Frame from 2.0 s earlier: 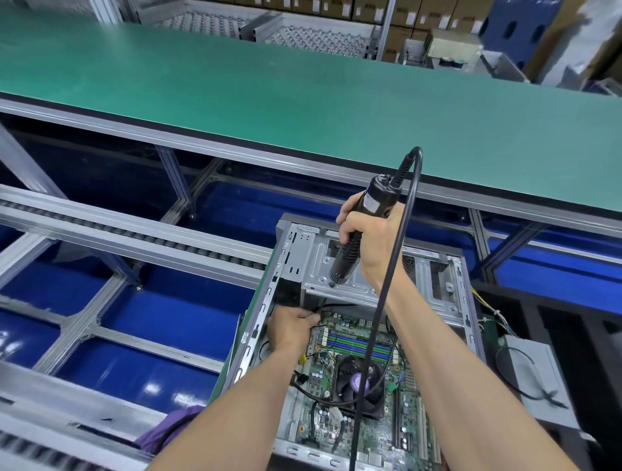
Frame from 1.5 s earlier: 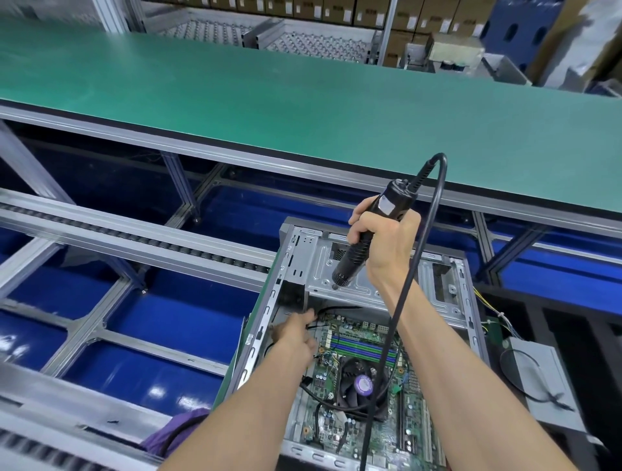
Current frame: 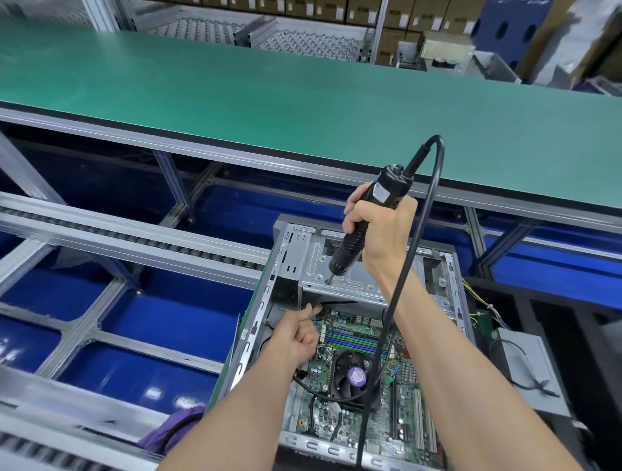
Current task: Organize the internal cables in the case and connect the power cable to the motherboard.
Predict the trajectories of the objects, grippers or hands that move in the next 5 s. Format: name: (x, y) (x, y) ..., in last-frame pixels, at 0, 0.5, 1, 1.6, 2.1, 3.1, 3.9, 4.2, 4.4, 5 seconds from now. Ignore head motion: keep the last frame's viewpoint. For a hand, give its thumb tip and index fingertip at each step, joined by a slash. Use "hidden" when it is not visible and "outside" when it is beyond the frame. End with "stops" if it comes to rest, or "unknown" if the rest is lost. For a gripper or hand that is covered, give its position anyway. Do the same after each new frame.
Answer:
black corded electric screwdriver: (371, 218) (344, 229) (338, 232) (336, 231) (335, 231) (337, 233) (447, 220) (456, 268) (439, 277) (459, 278)
left hand: (310, 312)/(319, 313) (315, 315)/(315, 310) (313, 315)/(313, 308) (317, 315)/(317, 306) (314, 316)/(316, 307) (307, 320)/(322, 315) (296, 310)/(305, 320) (299, 313)/(322, 315) (307, 344)/(329, 318) (312, 331)/(331, 328)
right hand: (347, 217)/(352, 214) (324, 232)/(323, 226) (319, 235)/(318, 227) (315, 235)/(314, 227) (315, 238)/(312, 231) (312, 239)/(311, 239) (396, 206)/(409, 206) (410, 248)/(422, 249) (398, 258)/(407, 257) (416, 256)/(424, 257)

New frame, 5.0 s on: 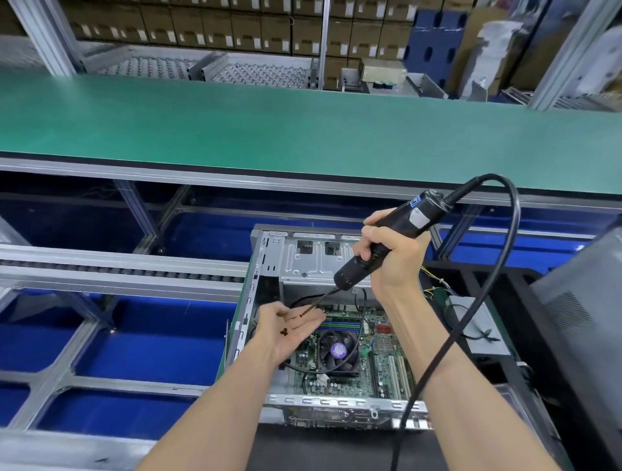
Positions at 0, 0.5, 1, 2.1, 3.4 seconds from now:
black corded electric screwdriver: (393, 239) (391, 236) (393, 234) (398, 230) (329, 260)
left hand: (295, 316)/(311, 312) (308, 310)/(313, 309) (309, 306)/(312, 308) (308, 300)/(311, 303) (293, 332)/(288, 329)
right hand: (363, 229)/(367, 227) (363, 226)/(369, 223) (366, 223)/(370, 221) (370, 221)/(375, 216) (304, 264)/(307, 257)

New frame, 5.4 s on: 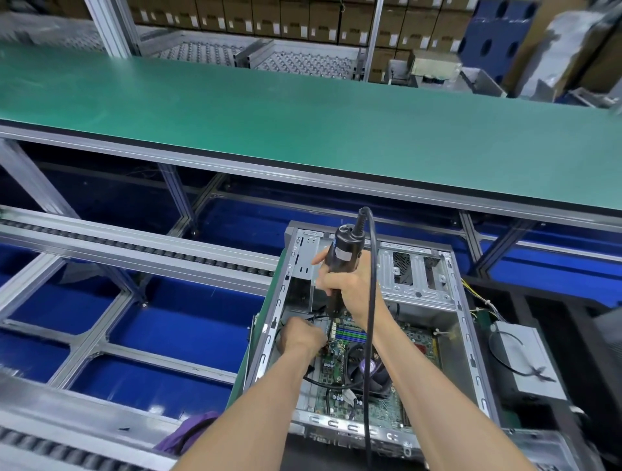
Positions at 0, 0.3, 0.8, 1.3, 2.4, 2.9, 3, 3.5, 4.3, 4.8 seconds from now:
black corded electric screwdriver: (342, 265) (405, 272) (555, 320) (599, 348) (607, 347) (601, 347) (600, 348) (571, 347) (592, 342) (589, 334)
handful of small black screws: hidden hidden (333, 332) (364, 333) hidden hidden hidden hidden hidden hidden
left hand: (319, 334)/(315, 334) (317, 316)/(322, 314) (348, 321)/(360, 311) (376, 339)/(395, 316) (396, 331)/(397, 333) (385, 324)/(389, 326) (383, 322)/(388, 323) (372, 309)/(380, 311) (362, 317)/(368, 308) (376, 332)/(384, 302)
right hand: (318, 282)/(315, 269) (374, 268)/(382, 259) (538, 298)/(557, 291) (578, 320)/(594, 314) (581, 320)/(600, 312) (579, 320)/(594, 313) (578, 320)/(594, 313) (551, 314)/(575, 315) (565, 308)/(587, 310) (542, 303)/(565, 308)

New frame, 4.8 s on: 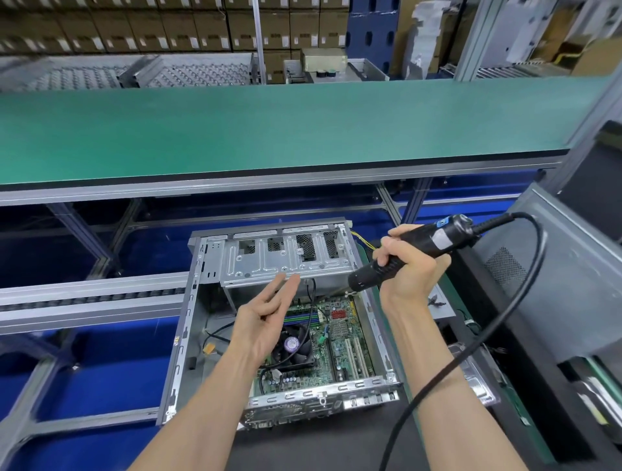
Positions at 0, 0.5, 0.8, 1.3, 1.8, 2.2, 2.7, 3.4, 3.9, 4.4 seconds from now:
black corded electric screwdriver: (412, 253) (404, 251) (383, 260) (372, 264) (340, 258) (335, 257) (337, 258) (441, 275) (430, 285) (452, 286)
left hand: (283, 307)/(288, 279) (308, 312)/(296, 324) (311, 313)/(327, 299) (299, 315)/(325, 313) (301, 316)/(324, 315) (301, 317)/(323, 316) (301, 309)/(315, 303) (284, 288)/(301, 278) (292, 315)/(311, 285) (305, 295)/(310, 301)
right hand: (381, 239)/(392, 238) (373, 242)/(384, 239) (354, 253)/(361, 245) (345, 257)/(350, 254) (313, 271)/(311, 258) (310, 271)/(314, 259) (312, 269)/(312, 255) (424, 260)/(438, 249) (417, 267)/(429, 261) (440, 267)/(452, 262)

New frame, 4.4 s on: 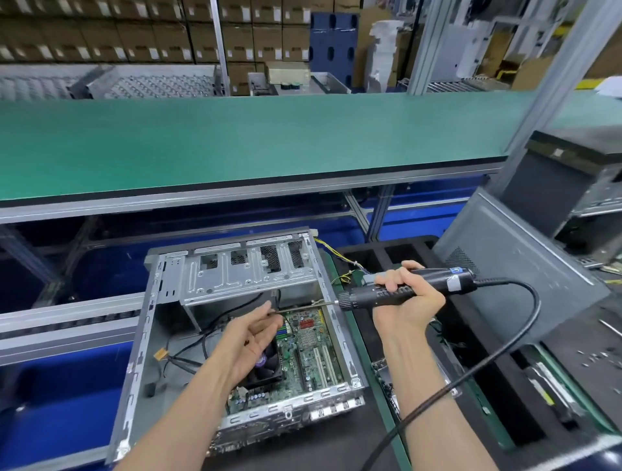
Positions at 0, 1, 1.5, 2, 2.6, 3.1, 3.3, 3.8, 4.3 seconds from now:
black corded electric screwdriver: (407, 288) (410, 295) (418, 256) (322, 256) (318, 256) (311, 258) stops
left hand: (270, 307)/(276, 313) (275, 302)/(278, 300) (268, 296)/(278, 309) (274, 307)/(279, 317) (275, 308)/(282, 316) (275, 307)/(282, 318) stops
right hand: (395, 271)/(406, 265) (400, 275)/(410, 271) (387, 243)/(399, 234) (301, 264)/(306, 263) (294, 267)/(304, 267) (292, 267)/(300, 271) (291, 268)/(300, 273) (288, 279)/(291, 272) (290, 279)/(294, 273)

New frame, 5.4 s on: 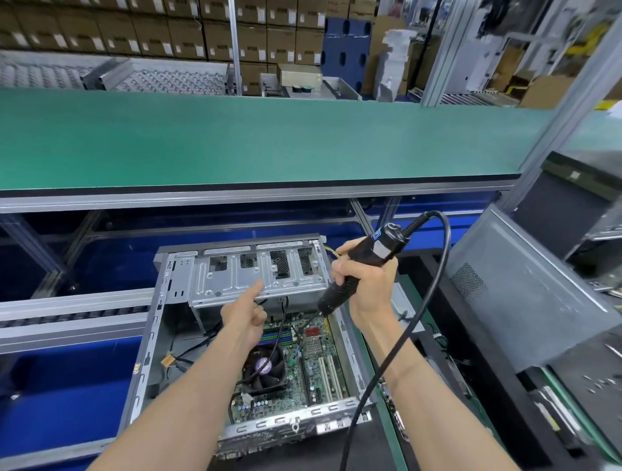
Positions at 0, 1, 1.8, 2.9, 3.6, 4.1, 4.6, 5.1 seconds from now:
black corded electric screwdriver: (363, 267) (338, 265) (329, 278) (319, 296) (361, 277) (342, 279) (360, 272) (357, 269)
open metal computer case: (249, 340) (234, 342) (260, 348) (270, 364) (277, 358) stops
left hand: (265, 287)/(258, 292) (276, 304)/(265, 302) (306, 311)/(291, 309) (309, 329)/(300, 335) (216, 324)/(235, 309) (227, 350)/(241, 312) (229, 329)/(248, 328) (241, 330)/(246, 327)
right hand: (333, 264)/(340, 256) (309, 264)/(315, 256) (303, 280)/(306, 270) (287, 301)/(291, 291) (334, 270)/(343, 258) (322, 268)/(331, 256) (338, 259)/(349, 248) (334, 258)/(345, 248)

